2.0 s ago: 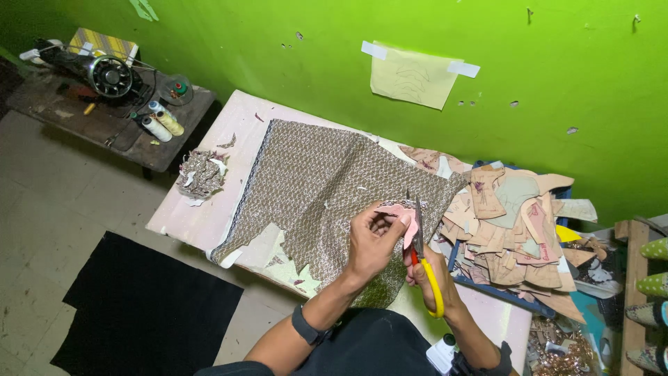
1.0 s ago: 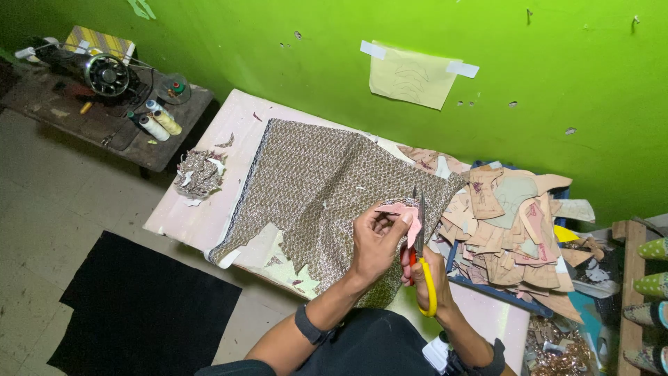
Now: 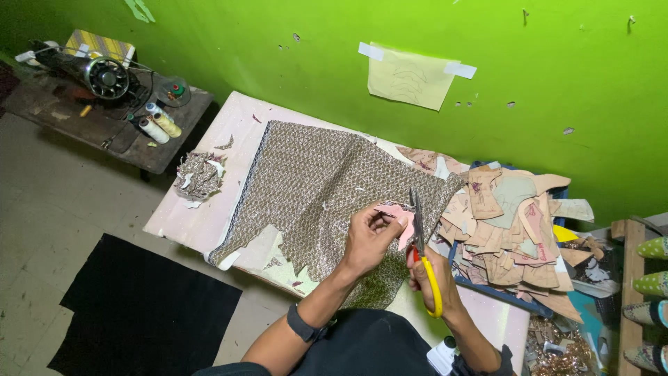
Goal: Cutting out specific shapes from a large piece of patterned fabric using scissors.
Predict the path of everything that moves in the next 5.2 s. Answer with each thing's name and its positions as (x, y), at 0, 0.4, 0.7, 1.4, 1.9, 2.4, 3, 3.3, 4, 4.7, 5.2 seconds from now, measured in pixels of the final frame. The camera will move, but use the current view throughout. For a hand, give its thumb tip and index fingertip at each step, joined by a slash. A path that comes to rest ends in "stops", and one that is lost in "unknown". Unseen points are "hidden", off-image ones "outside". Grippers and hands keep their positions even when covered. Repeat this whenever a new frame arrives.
scissors with red and yellow handles: (420, 245) (430, 247) (433, 250) (459, 231) (467, 231) (430, 249) (419, 250) (418, 249) (418, 252) (424, 258) (424, 258)
pink scalloped template: (403, 220) (397, 219) (399, 224) (408, 237) (411, 233) (397, 215) (399, 218) (399, 218) (396, 217) (397, 223) (400, 228)
small patterned fabric cutout: (401, 207) (397, 205) (401, 211) (414, 228) (417, 223) (403, 203) (404, 205) (404, 204) (402, 205) (401, 209) (402, 214)
left hand: (404, 221)/(403, 219) (397, 220)/(399, 216) (400, 227)/(400, 225) (412, 238)/(409, 238) (414, 237)/(409, 233) (398, 211)/(400, 207) (401, 214)/(402, 211) (400, 216)/(401, 210) (398, 214)/(400, 210) (399, 222)/(395, 216) (402, 227)/(396, 226)
right hand: (418, 264)/(412, 269) (419, 262)/(421, 270) (417, 264)/(419, 267) (424, 241)/(437, 240) (427, 239)/(441, 238) (422, 260)/(419, 263) (418, 267)/(407, 271) (416, 266)/(406, 272) (421, 268)/(414, 279) (417, 278)/(426, 279) (417, 282)/(429, 276)

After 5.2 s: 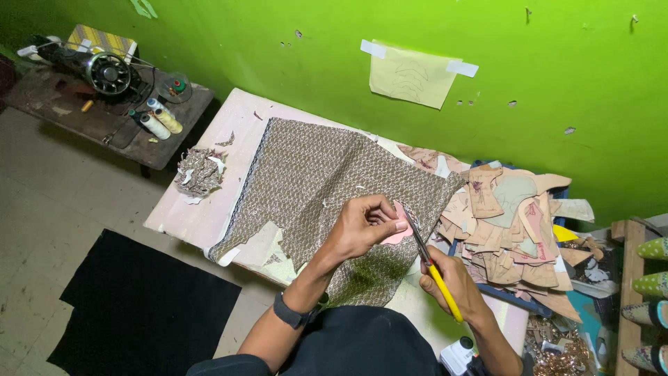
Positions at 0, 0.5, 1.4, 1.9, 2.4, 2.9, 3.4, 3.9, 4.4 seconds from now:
scissors with red and yellow handles: (425, 255) (424, 254) (440, 239) (457, 229) (454, 231) (436, 255) (422, 258) stops
pink scalloped template: (401, 225) (401, 225) (392, 217) (410, 249) (407, 249) (390, 224) (399, 234) stops
small patterned fabric cutout: (403, 211) (403, 211) (396, 203) (415, 233) (416, 235) (399, 215) (405, 221) (403, 222) (409, 244)
left hand: (403, 224)/(396, 223) (403, 225)/(396, 224) (393, 214)/(390, 212) (413, 245)/(410, 238) (410, 238)/(407, 231) (389, 213)/(388, 207) (400, 222)/(397, 214) stops
right hand: (418, 279)/(429, 273) (418, 280)/(428, 272) (421, 252)/(428, 255) (420, 241)/(435, 239) (421, 240)/(435, 241) (427, 267)/(430, 272) (415, 270)/(422, 270) (415, 274)/(423, 271) (411, 270)/(418, 267)

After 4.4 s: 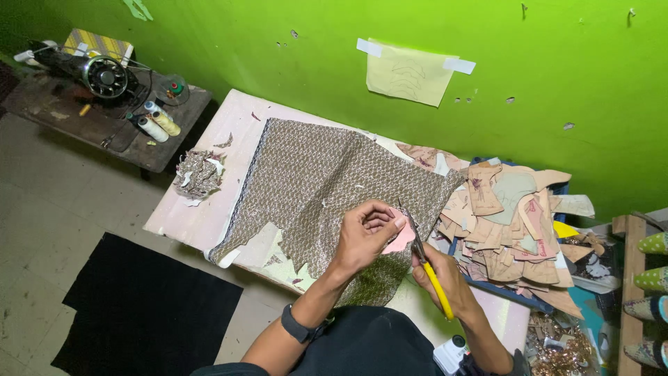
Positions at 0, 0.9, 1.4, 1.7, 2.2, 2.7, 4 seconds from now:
scissors with red and yellow handles: (421, 253) (416, 248) (417, 248) (418, 247) (444, 240) (453, 232) (421, 256)
pink scalloped template: (402, 233) (402, 232) (404, 233) (405, 231) (401, 242) (403, 251) (400, 233)
small patterned fabric cutout: (409, 242) (407, 243) (408, 245) (409, 244) (410, 231) (413, 238) (405, 226)
left hand: (402, 223)/(398, 216) (401, 219)/(397, 212) (403, 221)/(399, 215) (404, 221)/(400, 213) (405, 233)/(404, 226) (406, 243)/(405, 235) (400, 226)/(396, 218)
right hand: (411, 269)/(418, 265) (415, 268)/(412, 274) (415, 265)/(410, 269) (418, 265)/(416, 276) (424, 253)/(431, 257) (417, 247)/(428, 246) (414, 267)/(419, 273)

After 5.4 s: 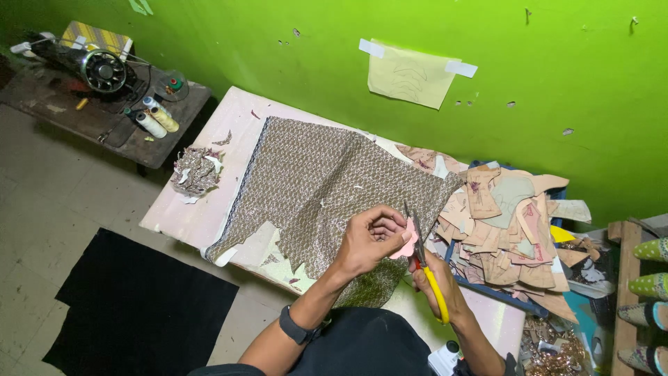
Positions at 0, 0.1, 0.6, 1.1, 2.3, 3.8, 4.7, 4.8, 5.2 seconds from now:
scissors with red and yellow handles: (421, 256) (419, 255) (420, 256) (419, 253) (422, 253) (409, 259) (403, 259) (405, 259) (407, 263)
pink scalloped template: (408, 240) (408, 240) (407, 240) (406, 239) (402, 241) (403, 242) (408, 242) (408, 242) (388, 237)
left hand: (408, 236)/(404, 226) (408, 235)/(404, 223) (406, 234)/(402, 224) (406, 235)/(403, 222) (401, 236)/(401, 223) (403, 239)/(403, 227) (404, 237)/(406, 222) (405, 238)/(406, 224) (388, 230)/(388, 221)
right hand: (419, 272)/(413, 269) (419, 272)/(409, 268) (420, 270)/(418, 280) (416, 269)/(417, 274) (418, 265)/(417, 273) (418, 269)/(417, 275) (416, 271)/(416, 281) (416, 268)/(417, 282) (427, 284)/(440, 271)

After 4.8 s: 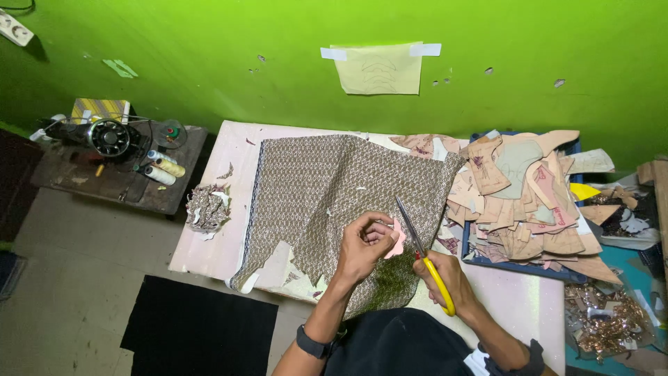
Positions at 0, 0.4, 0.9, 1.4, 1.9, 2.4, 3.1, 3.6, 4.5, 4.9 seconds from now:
scissors with red and yellow handles: (421, 251) (428, 254) (432, 289) (422, 274) stops
pink scalloped template: (398, 239) (379, 238) (387, 270) (368, 300) (238, 369) hidden hidden hidden hidden hidden
small patterned fabric cutout: hidden hidden hidden hidden (234, 360) outside (81, 319) (104, 241) (155, 194) (168, 183)
left hand: (394, 236)/(393, 221) (377, 231)/(377, 221) (384, 263)/(384, 246) (367, 287)/(364, 280) (220, 358)/(224, 352) outside (61, 324)/(59, 319) (98, 245)/(102, 243) (157, 201)/(158, 199) (164, 185)/(164, 184)
right hand: (415, 263)/(422, 276) (439, 274)/(451, 259) (451, 311)/(451, 291) (405, 299)/(409, 290) (249, 358)/(251, 350) outside (94, 316)/(98, 313) (105, 239)/(109, 238) (149, 191)/(154, 193) (168, 181)/(175, 184)

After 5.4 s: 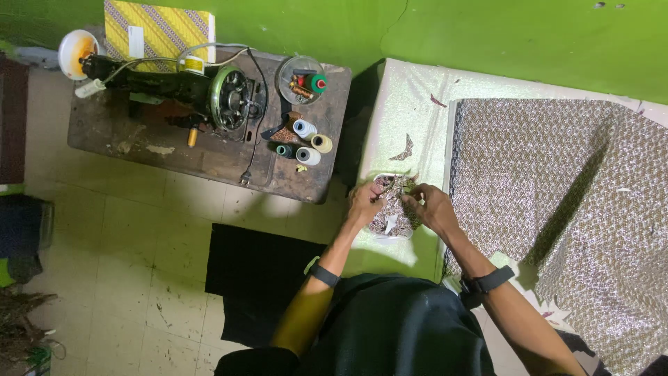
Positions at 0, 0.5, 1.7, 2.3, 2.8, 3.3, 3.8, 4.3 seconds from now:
pink scalloped template: hidden hidden hidden hidden (459, 254) (564, 333) outside outside
left hand: (385, 201)/(378, 193) (387, 199)/(380, 193) (388, 211)/(393, 188) (391, 230)/(389, 196) (447, 255)/(443, 245) (552, 340)/(550, 337) outside outside/(626, 374)
right hand: (403, 198)/(413, 196) (402, 197)/(408, 187) (403, 216)/(401, 194) (406, 223)/(400, 199) (465, 247)/(458, 238) (572, 336)/(566, 329) outside outside

